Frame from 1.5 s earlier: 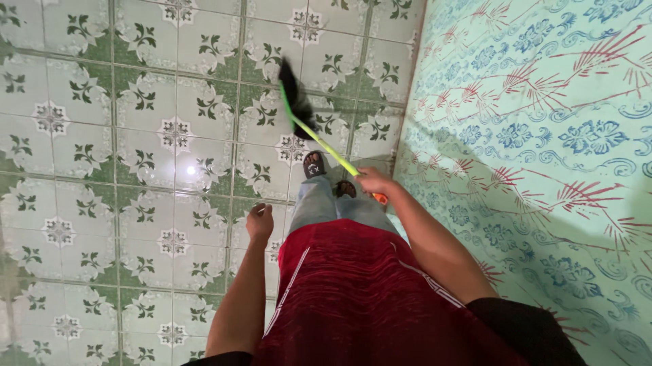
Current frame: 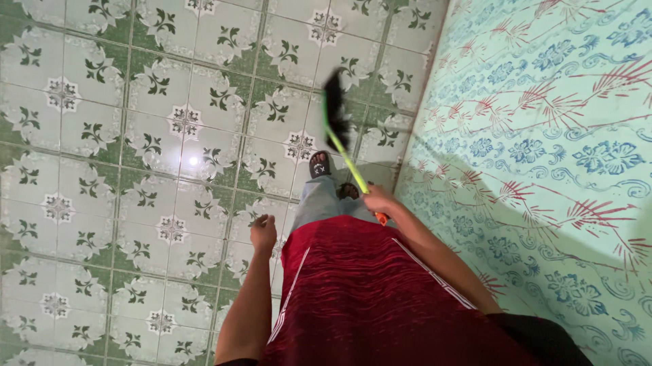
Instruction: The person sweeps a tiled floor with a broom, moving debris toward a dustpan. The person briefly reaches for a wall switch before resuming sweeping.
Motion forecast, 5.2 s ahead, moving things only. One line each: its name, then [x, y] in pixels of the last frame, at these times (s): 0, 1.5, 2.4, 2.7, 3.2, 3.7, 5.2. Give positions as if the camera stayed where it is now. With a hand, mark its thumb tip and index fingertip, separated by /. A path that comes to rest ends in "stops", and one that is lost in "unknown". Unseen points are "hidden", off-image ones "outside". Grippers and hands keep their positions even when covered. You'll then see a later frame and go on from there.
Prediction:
broom with yellow-green handle and black bristles: [343, 155] [387, 135] [353, 112] [362, 111] [356, 87] [346, 102] [365, 72]
left hand: [272, 214]/[266, 213] [271, 175]/[264, 174] [270, 167]/[263, 167] [276, 166]/[269, 167] [297, 156]/[290, 157] [291, 159]/[283, 161] [294, 158]/[286, 161]
right hand: [363, 194]/[364, 198] [388, 180]/[388, 184] [391, 179]/[391, 173] [384, 152]/[382, 158] [408, 142]/[403, 140] [389, 141]/[386, 144] [394, 106]/[388, 108]

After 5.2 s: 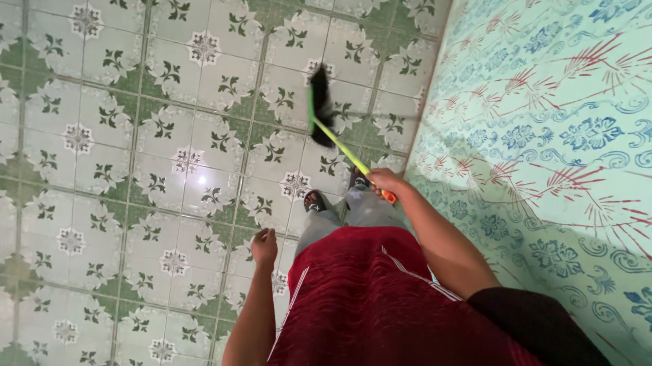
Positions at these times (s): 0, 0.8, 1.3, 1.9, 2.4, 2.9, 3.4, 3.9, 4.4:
broom with yellow-green handle and black bristles: [340, 145] [410, 170] [399, 167] [405, 154] [396, 164] [320, 158] [402, 168] [363, 163] [397, 171]
left hand: [273, 227]/[267, 228] [290, 204]/[284, 202] [282, 215]/[276, 214] [288, 204]/[282, 202] [289, 209]/[282, 208] [274, 222]/[268, 222] [287, 209]/[281, 207] [274, 221]/[268, 219] [276, 217]/[270, 216]
right hand: [368, 177]/[364, 177] [431, 224]/[426, 224] [413, 206]/[412, 211] [431, 214]/[425, 214] [405, 200]/[405, 204] [363, 199]/[362, 202] [422, 226]/[422, 221] [387, 204]/[387, 208] [419, 226]/[417, 223]

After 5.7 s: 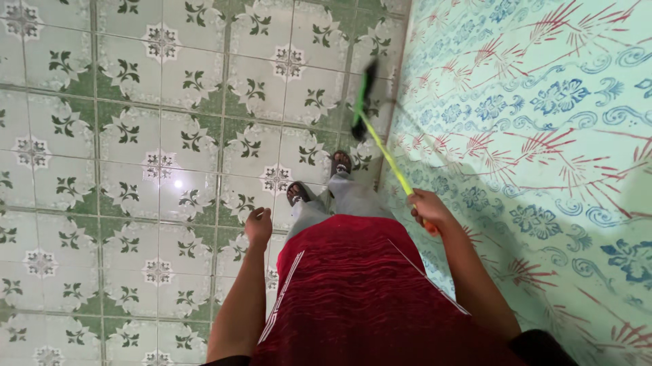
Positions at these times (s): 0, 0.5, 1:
broom with yellow-green handle and black bristles: [381, 145] [342, 139] [337, 113]
left hand: [269, 207]/[262, 207] [283, 200]/[277, 201] [296, 194]/[289, 196]
right hand: [410, 197]/[406, 197] [365, 173]/[364, 178] [393, 155]/[388, 151]

